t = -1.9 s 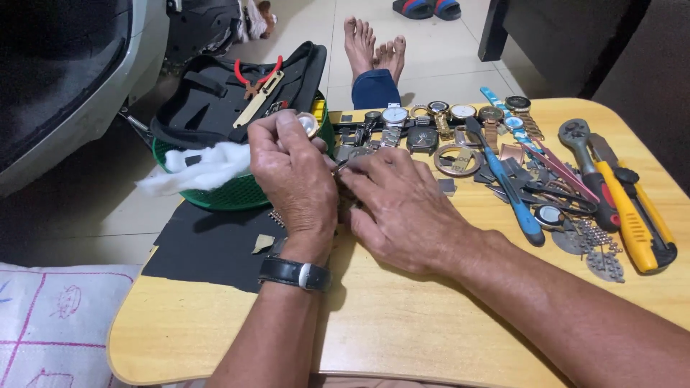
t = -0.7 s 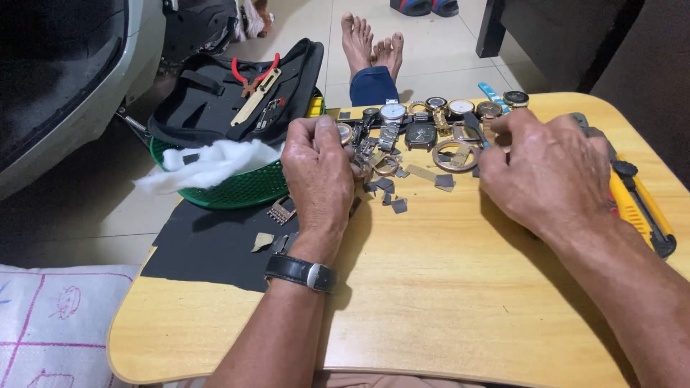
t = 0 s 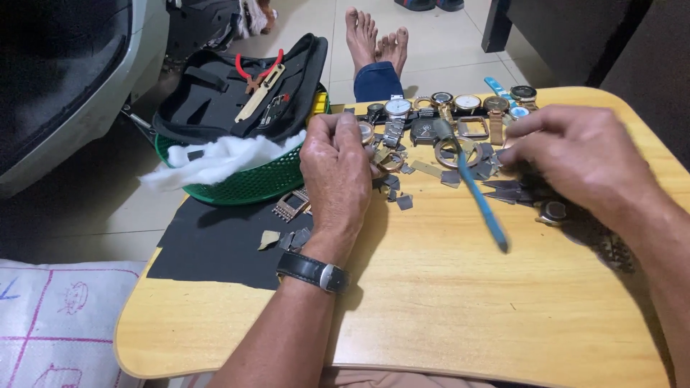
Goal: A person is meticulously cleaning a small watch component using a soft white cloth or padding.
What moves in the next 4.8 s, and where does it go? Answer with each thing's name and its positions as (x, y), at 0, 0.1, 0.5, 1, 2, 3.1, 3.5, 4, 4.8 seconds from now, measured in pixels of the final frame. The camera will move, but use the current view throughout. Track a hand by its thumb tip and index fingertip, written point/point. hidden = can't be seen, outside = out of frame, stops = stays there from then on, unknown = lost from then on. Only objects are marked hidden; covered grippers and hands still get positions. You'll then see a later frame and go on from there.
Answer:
small round gold watch case: (363, 131) (363, 132) (371, 135) (373, 135) (374, 135) (373, 134) (399, 142) hidden hidden
blue toothbrush: (472, 185) (457, 190) stops
black scissors: (521, 192) (521, 192) (521, 192) (521, 192) (511, 170) (516, 147) stops
small gray sandpaper piece: hidden hidden (500, 160) (526, 109) (525, 179) (520, 186) (522, 184) (514, 187) (509, 116)
left hand: (352, 118)/(361, 125) (351, 119)/(360, 125) (358, 121)/(368, 128) (360, 121)/(369, 131) (362, 121)/(371, 132) (359, 121)/(370, 129) (394, 129)/(401, 121) (454, 197)/(462, 201) (445, 178)/(464, 178)
right hand: (512, 151)/(509, 132) (545, 135)/(540, 121) (512, 155)/(517, 153) (542, 107)/(535, 105) (530, 187)/(543, 187) (530, 192)/(533, 181) (525, 196)/(532, 174) (520, 199)/(523, 179) (517, 125)/(515, 117)

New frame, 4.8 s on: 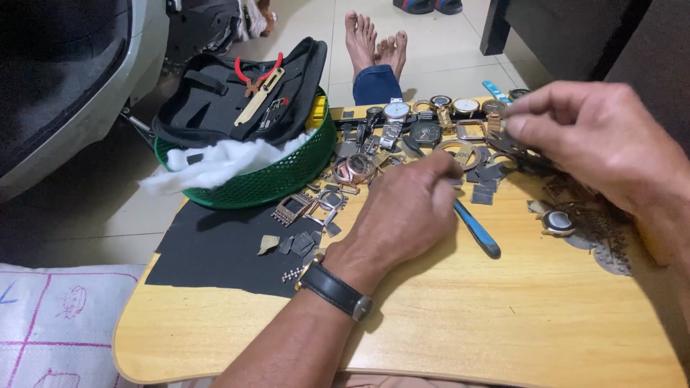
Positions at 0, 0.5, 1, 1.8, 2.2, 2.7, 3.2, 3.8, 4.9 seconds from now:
small round gold watch case: hidden hidden hidden (381, 162) (404, 172) (403, 173) (399, 168) (396, 168) hidden
blue toothbrush: (466, 217) (466, 217) (466, 217) (507, 205) (493, 124) stops
small gray sandpaper piece: (507, 121) (433, 144) (433, 141) (402, 134) (432, 148) (432, 156) (438, 162) (440, 168) (429, 156)
left hand: (443, 182)/(462, 181) (422, 147)/(432, 141) (430, 160)/(431, 174) (403, 149)/(412, 163) (428, 163)/(432, 182) (425, 167)/(428, 182) (426, 167)/(435, 182) (427, 164)/(433, 179) (422, 160)/(428, 165)
right hand: (515, 129)/(512, 121) (456, 139)/(441, 132) (451, 143)/(446, 146) (497, 158)/(506, 147) (447, 165)/(441, 153) (452, 156)/(440, 160) (447, 164)/(438, 156) (458, 158)/(440, 156) (441, 154)/(429, 152)

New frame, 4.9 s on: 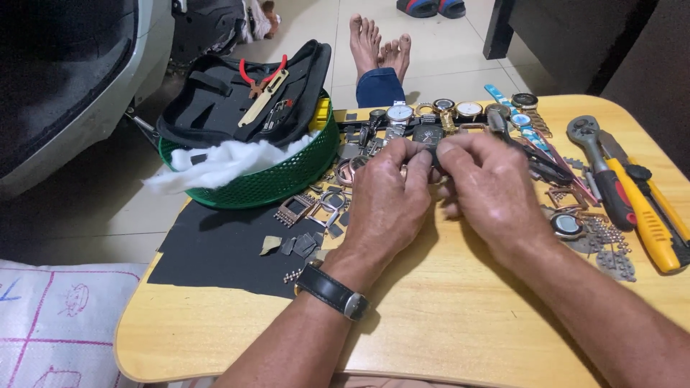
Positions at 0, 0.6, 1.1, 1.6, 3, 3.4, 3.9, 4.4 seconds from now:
small round gold watch case: hidden hidden hidden (414, 154) (421, 155) (427, 158) stops
left hand: (426, 161)/(433, 165) (412, 138)/(423, 165) (423, 149)/(414, 146) (416, 157)/(412, 148) (425, 154)/(419, 143) (429, 160)/(427, 142) (429, 154)/(423, 143) (432, 157)/(430, 143)
right hand: (445, 154)/(433, 152) (438, 154)/(433, 160) (454, 145)/(446, 134) (450, 145)/(441, 139) (443, 149)/(439, 150) stops

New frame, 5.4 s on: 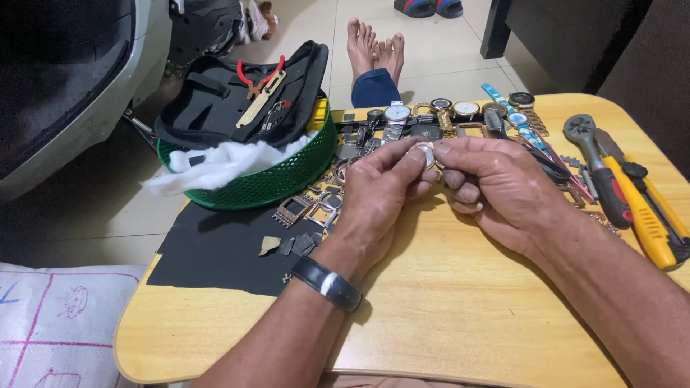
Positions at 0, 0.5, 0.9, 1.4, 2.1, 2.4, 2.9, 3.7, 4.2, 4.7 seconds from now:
left hand: (420, 152)/(422, 140) (419, 151)/(423, 135) (430, 160)/(426, 144) (431, 162)/(422, 149) (428, 160)/(425, 149) (429, 160)/(429, 146) (430, 161)/(429, 145) (420, 155)/(422, 144) (422, 156)/(424, 145) (435, 162)/(433, 149)

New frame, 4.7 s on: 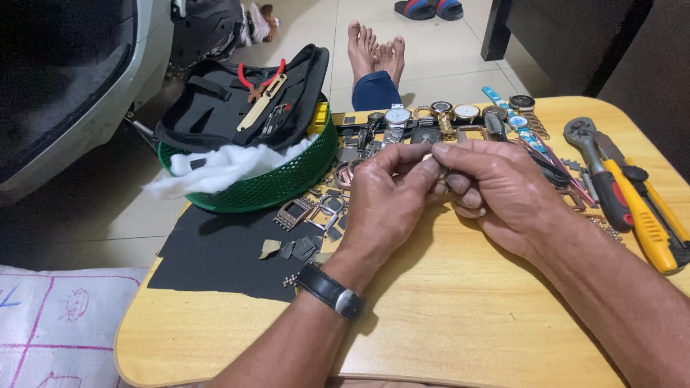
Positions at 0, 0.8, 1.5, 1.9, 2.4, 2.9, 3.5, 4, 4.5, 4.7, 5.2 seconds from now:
left hand: (434, 164)/(432, 151) (430, 159)/(429, 148) (432, 158)/(431, 151) (430, 157)/(429, 150) (429, 157)/(428, 152) (422, 152)/(419, 148) (429, 151)/(431, 143) (420, 154)/(421, 148) (438, 154)/(424, 140) (427, 154)/(427, 130) (428, 162)/(426, 150)

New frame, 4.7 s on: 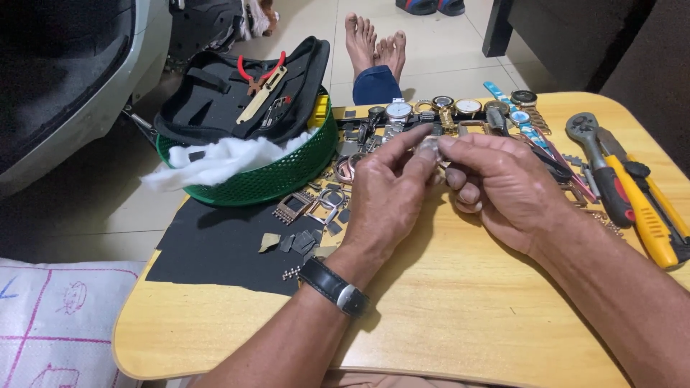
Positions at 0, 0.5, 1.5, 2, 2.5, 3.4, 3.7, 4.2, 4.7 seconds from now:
left hand: (429, 151)/(429, 127) (430, 160)/(428, 148) (422, 157)/(432, 144) (422, 157)/(432, 142) (423, 155)/(430, 142) (422, 150)/(424, 142) (424, 156)/(433, 144) (437, 158)/(420, 131) (431, 154)/(418, 139)

